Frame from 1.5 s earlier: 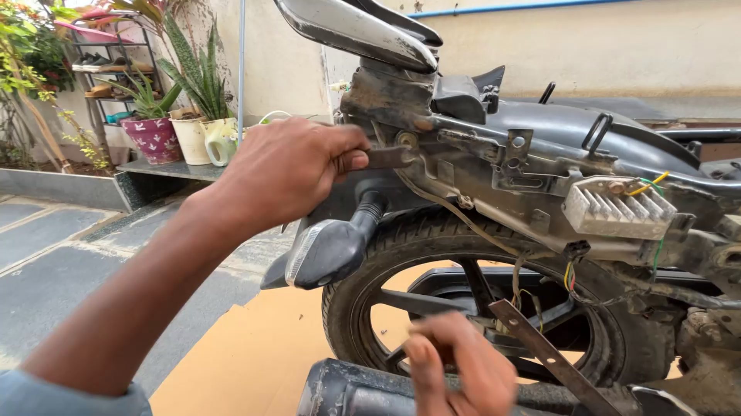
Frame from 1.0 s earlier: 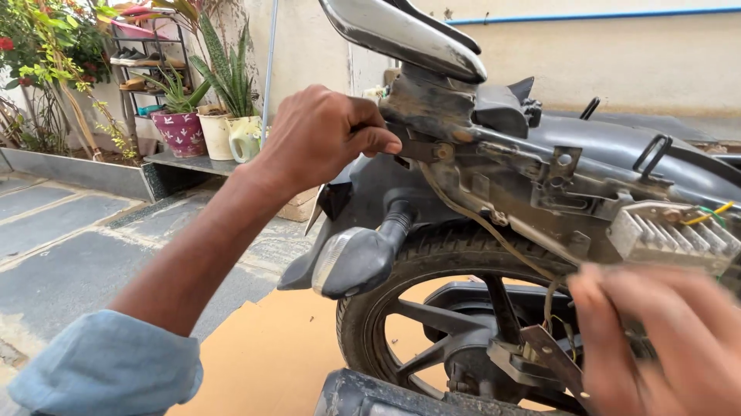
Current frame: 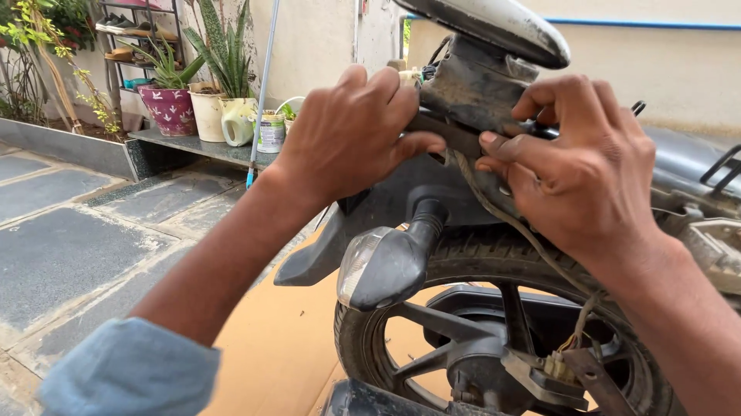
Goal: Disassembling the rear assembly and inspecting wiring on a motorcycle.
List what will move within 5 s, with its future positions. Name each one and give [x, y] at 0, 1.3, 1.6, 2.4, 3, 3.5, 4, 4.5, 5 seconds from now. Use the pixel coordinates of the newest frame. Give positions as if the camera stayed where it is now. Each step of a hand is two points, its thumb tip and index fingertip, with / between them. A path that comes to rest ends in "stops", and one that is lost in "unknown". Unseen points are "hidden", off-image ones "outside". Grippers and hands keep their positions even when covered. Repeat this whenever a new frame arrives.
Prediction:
flat dark metal spanner: [438, 128] [435, 135] [433, 136] [436, 153] [448, 169] [450, 174] [452, 179] [442, 188] [443, 192]
left hand: [444, 147]/[391, 109] [445, 151]/[383, 134] [442, 150]/[384, 137] [442, 170]/[370, 174] [438, 173]/[394, 202] unknown
right hand: [484, 154]/[496, 152] [502, 163]/[503, 107] [505, 154]/[506, 103] [515, 145]/[510, 114] [504, 151]/[500, 131] unknown

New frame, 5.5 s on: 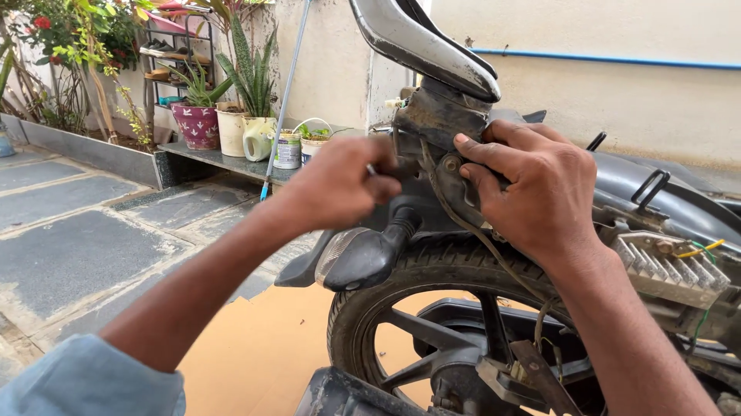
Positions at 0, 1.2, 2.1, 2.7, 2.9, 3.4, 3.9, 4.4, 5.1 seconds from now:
flat dark metal spanner: [399, 169] [431, 153] [416, 173] [409, 173] [412, 184] [411, 151] [423, 141] [433, 143] hidden
left hand: [402, 194]/[388, 183] [430, 144]/[396, 115] [409, 179]/[384, 192] [398, 184]/[379, 183] [398, 192]/[377, 202] [402, 142]/[378, 141] [420, 125]/[397, 111] [449, 105]/[433, 83] [492, 58]/[508, 35]
right hand: [467, 167]/[459, 140] [439, 174]/[459, 137] [446, 167]/[491, 132] [456, 178]/[487, 136] [461, 174]/[486, 133] [467, 174]/[488, 135] [465, 163]/[490, 137] [462, 159]/[483, 140] [465, 145]/[480, 131]

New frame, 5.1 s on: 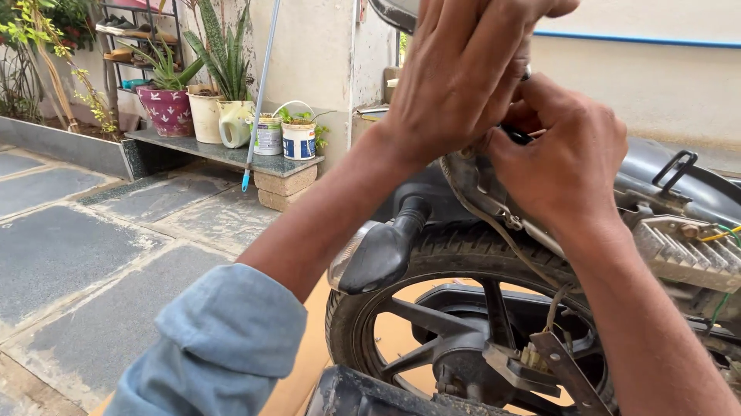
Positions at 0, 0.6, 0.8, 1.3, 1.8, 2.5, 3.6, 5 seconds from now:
left hand: [528, 31]/[561, 2] [637, 86]/[659, 54] [639, 98]/[692, 51] [616, 75]/[685, 32] unknown
right hand: [484, 131]/[501, 115] [518, 124]/[520, 147] [529, 133]/[537, 169] [533, 121]/[547, 153] [465, 117]/[475, 107] [476, 157]/[499, 121] [475, 124]/[502, 122] [473, 140]/[498, 127]

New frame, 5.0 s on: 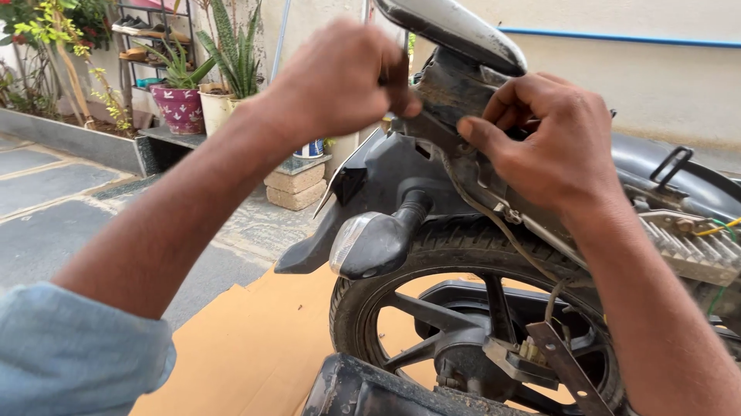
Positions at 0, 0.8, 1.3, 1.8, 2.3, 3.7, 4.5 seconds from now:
flat dark metal spanner: [426, 125] hidden hidden [441, 110] [444, 96] [418, 119] [413, 118]
left hand: [404, 103]/[392, 109] [387, 115]/[366, 83] [415, 127]/[397, 99] [436, 88]/[399, 61] [449, 71]/[405, 6] [415, 109]/[361, 90] [409, 103]/[386, 87]

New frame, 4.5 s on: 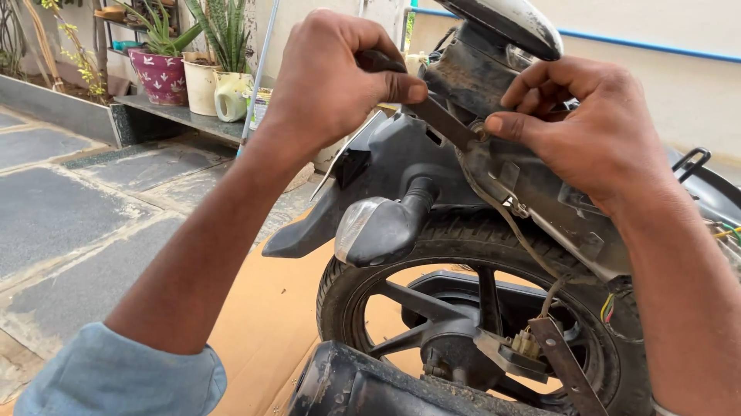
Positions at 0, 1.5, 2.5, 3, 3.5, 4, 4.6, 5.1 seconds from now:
flat dark metal spanner: [426, 109] [424, 121] [425, 175] [425, 128] [500, 185] [472, 182] [462, 190] [500, 183]
left hand: [423, 92]/[399, 72] [416, 112]/[358, 107] [407, 166]/[382, 154] [399, 110]/[375, 117] [471, 228]/[453, 215] [490, 151]/[485, 128] [493, 150]/[480, 137] [495, 144]/[473, 138]
right hand: [490, 129]/[508, 111] [475, 137]/[530, 112] [483, 126]/[512, 110] [525, 171]/[513, 188] [512, 179]/[502, 183] [464, 191]/[456, 203] [438, 207]/[433, 235] [499, 230]/[514, 241]

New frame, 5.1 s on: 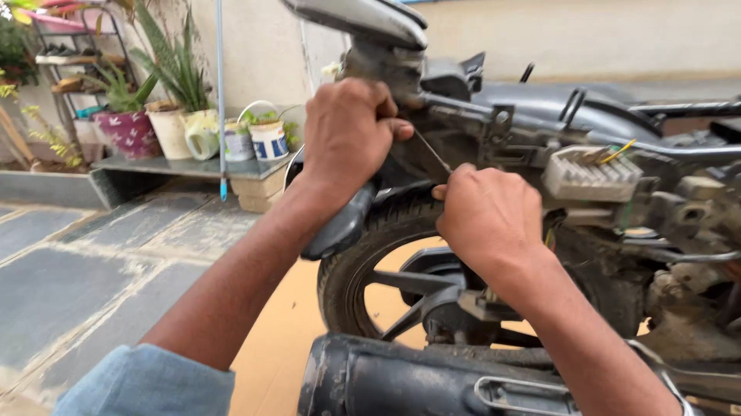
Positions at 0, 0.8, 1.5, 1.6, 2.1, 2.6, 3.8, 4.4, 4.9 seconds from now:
flat dark metal spanner: [433, 157] [516, 189] [613, 227] [630, 280] [637, 342] [522, 260] [426, 191] [420, 188] [436, 184]
left hand: [415, 126]/[396, 126] [389, 132]/[368, 118] [412, 129]/[400, 132] [402, 133]/[393, 138] [410, 143]/[400, 139] [412, 127]/[398, 136] [427, 146]/[413, 126] [425, 140]/[417, 129] [425, 137]/[411, 130]
right hand: [442, 197]/[460, 203] [352, 114]/[355, 98] [658, 242]/[675, 233] [679, 289]/[684, 281] [607, 348]/[618, 350] [551, 284]/[558, 284] [424, 222]/[414, 237] [411, 215]/[406, 234] [434, 211]/[429, 226]

